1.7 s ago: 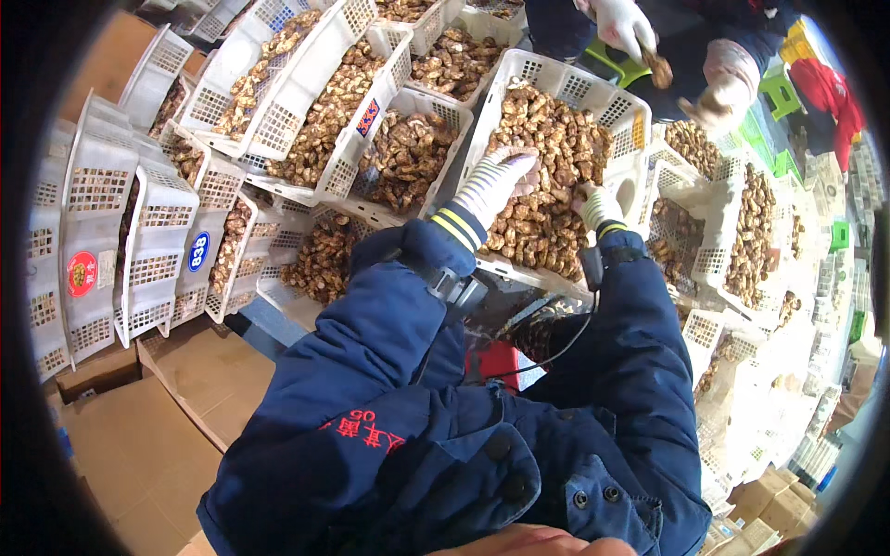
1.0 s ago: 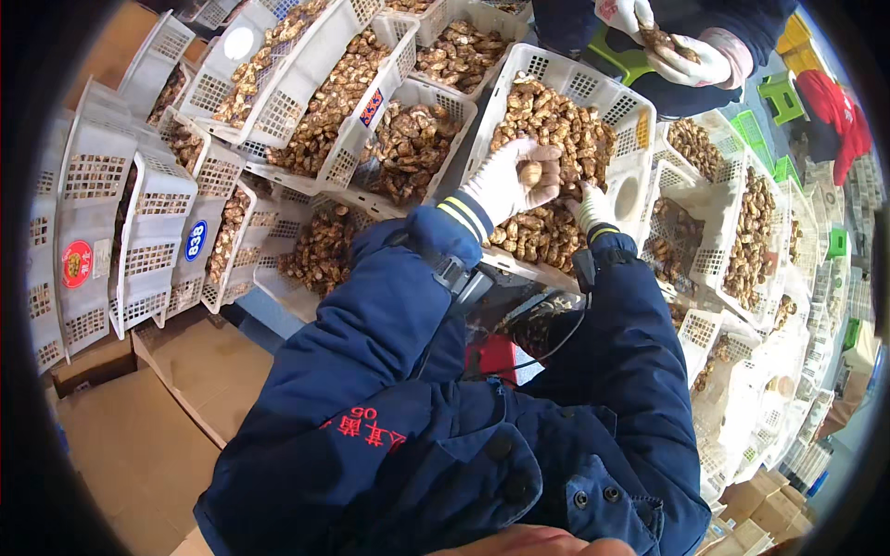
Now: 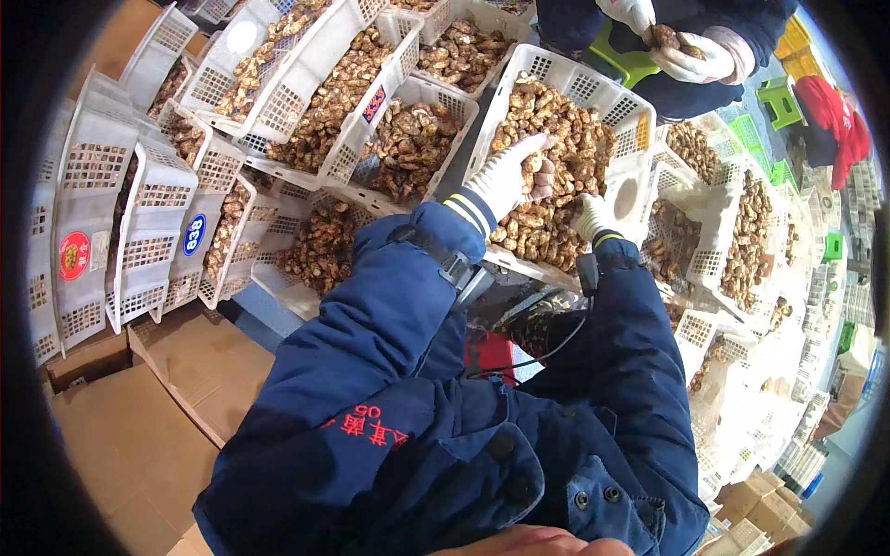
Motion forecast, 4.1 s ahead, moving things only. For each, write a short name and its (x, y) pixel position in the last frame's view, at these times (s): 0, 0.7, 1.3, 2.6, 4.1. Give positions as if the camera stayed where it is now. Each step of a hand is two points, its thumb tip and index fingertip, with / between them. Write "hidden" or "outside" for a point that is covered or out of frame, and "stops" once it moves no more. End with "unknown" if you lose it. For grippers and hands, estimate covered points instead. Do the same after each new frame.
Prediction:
handful of brown mushrooms: (531, 170) (500, 169) (489, 163) (482, 155) (480, 161)
left hand: (523, 135)/(535, 138) (506, 136)/(520, 140) (474, 128)/(498, 138) (456, 116)/(498, 122) (471, 121)/(497, 129)
right hand: (565, 198)/(566, 187) (542, 203)/(538, 189) (524, 195)/(530, 187) (570, 160)/(546, 153) (527, 196)/(534, 187)

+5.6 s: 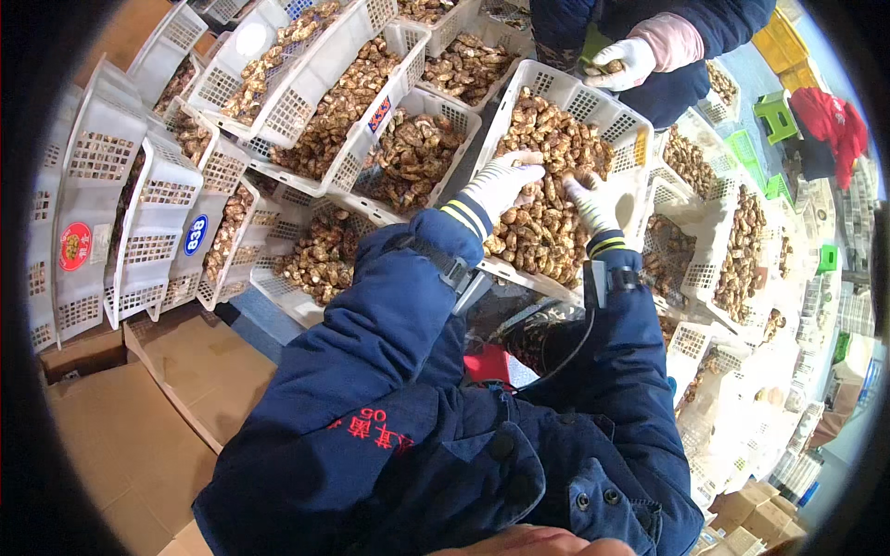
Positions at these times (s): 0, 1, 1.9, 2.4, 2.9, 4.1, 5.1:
handful of brown mushrooms: hidden (518, 151) (517, 153) (509, 149) (521, 156) (506, 160) (485, 161)
handful of brown mushrooms: hidden hidden hidden hidden hidden (651, 269) (754, 276)
left hand: (539, 165)/(541, 158) (504, 115)/(526, 111) (512, 132)/(528, 115) (500, 127)/(512, 116) (511, 135)/(526, 122) (502, 130)/(512, 129) (478, 133)/(488, 128)
right hand: (562, 178)/(573, 174) (562, 174)/(550, 169) (547, 189)/(548, 182) (558, 199)/(559, 186) (538, 174)/(536, 167) (695, 261)/(665, 221) (764, 304)/(756, 263)

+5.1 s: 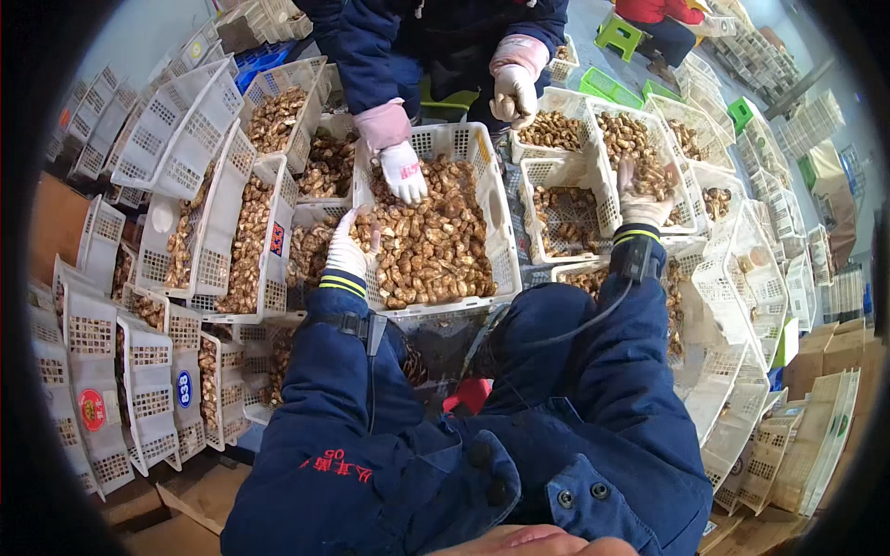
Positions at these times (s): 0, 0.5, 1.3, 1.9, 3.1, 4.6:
handful of brown mushrooms: (364, 231) (396, 217) (453, 252) (461, 252) (498, 244) hidden
left hand: (348, 213)/(355, 205) (360, 194)/(392, 186) (384, 204)/(411, 196) (419, 255)/(420, 244) (385, 251)/(389, 240) (395, 241)/(412, 237)
right hand: (674, 193)/(645, 167) (470, 217)/(442, 225) (472, 219)/(439, 226) (488, 214)/(452, 212) (509, 208)/(477, 217) (530, 176)/(515, 179)

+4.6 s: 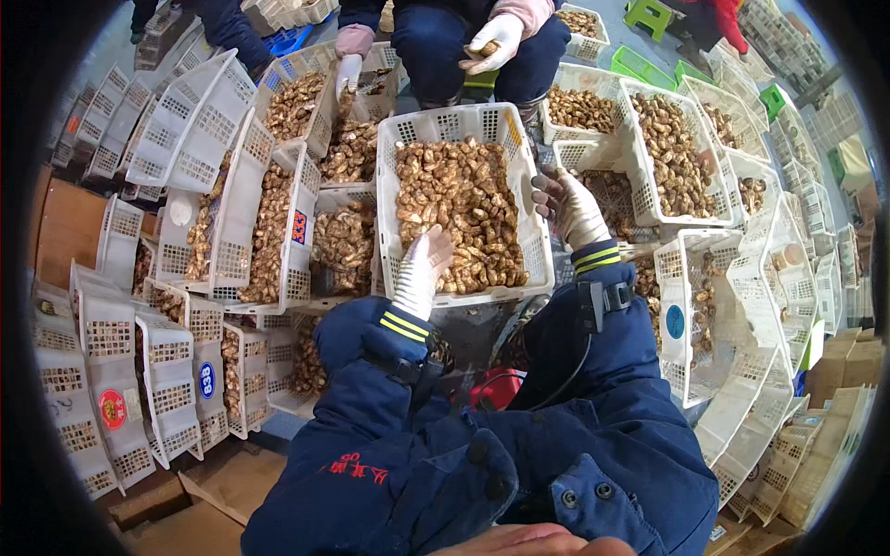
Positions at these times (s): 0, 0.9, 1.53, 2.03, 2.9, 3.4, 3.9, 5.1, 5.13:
left hand: (420, 231)/(438, 226) (362, 200)/(381, 204) (409, 204)/(420, 204) (448, 247)/(447, 248) (464, 288)/(468, 283) (458, 294)/(459, 292) (447, 282)/(453, 271) (440, 273)/(458, 271) (440, 272)/(457, 271)
right hand: (563, 163)/(547, 166) (482, 255)/(482, 235) (456, 216)/(451, 209) (458, 235)/(460, 224) (470, 290)/(462, 278) (463, 290)/(459, 280) (459, 293)/(453, 283) (445, 307)/(450, 282) (445, 307)/(450, 282)

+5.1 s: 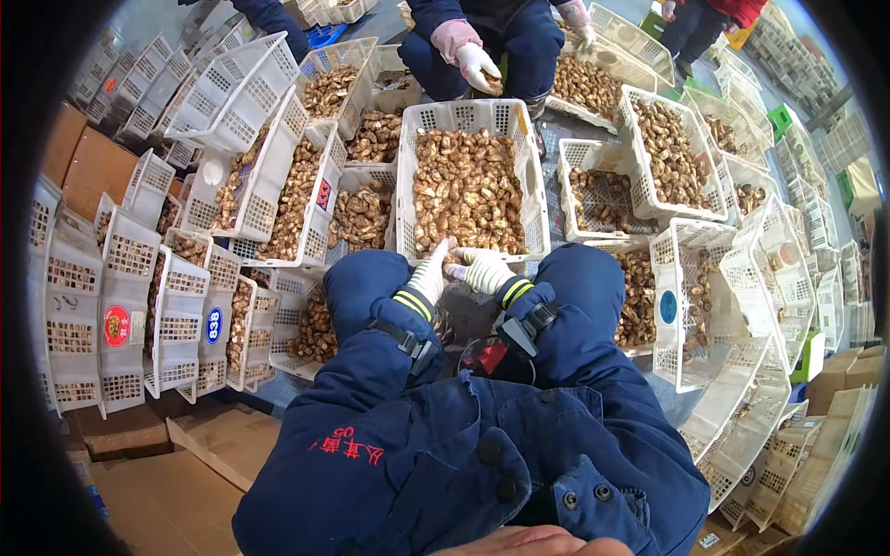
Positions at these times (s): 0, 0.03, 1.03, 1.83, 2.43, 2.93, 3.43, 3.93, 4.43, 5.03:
small bunch of brown mushrooms: hidden hidden (457, 238) (453, 238) (462, 243) (458, 251) (456, 258) (449, 263) (448, 253) (447, 253)
left hand: (446, 236)/(462, 238) (445, 236)/(461, 238) (431, 227)/(447, 229) (440, 229)/(444, 228) (447, 233)/(452, 231) (449, 235)/(457, 226) (451, 238)/(463, 232) (440, 230)/(461, 229) (434, 232)/(442, 222) (432, 232)/(439, 221)
right hand: (447, 267)/(454, 248) (448, 267)/(454, 248) (462, 245)/(469, 224) (463, 241)/(465, 227) (470, 233)/(470, 232) (473, 228)/(466, 233) (468, 238)/(467, 244) (471, 261)/(474, 259) (461, 247)/(463, 246) (460, 270)/(463, 271)

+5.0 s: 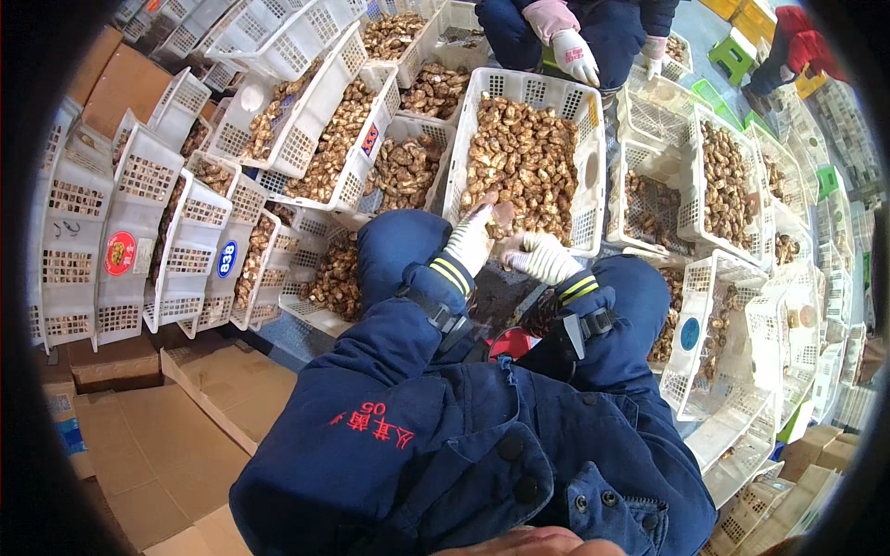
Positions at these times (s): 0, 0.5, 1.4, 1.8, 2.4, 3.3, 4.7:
small bunch of brown mushrooms: (495, 228) (497, 229) (486, 208) (480, 198) (460, 168) stops
left hand: (485, 203)/(494, 193) (492, 204)/(496, 190) (506, 214)/(517, 204) (473, 165)/(481, 167) (461, 146)/(465, 139) (456, 142)/(459, 138) (463, 150)/(463, 144)
right hand: (508, 250)/(510, 251) (509, 234)/(511, 233) (504, 238)/(509, 242) (550, 214)/(549, 207) (523, 177)/(535, 168) (519, 168)/(510, 154) (516, 176)/(521, 168)

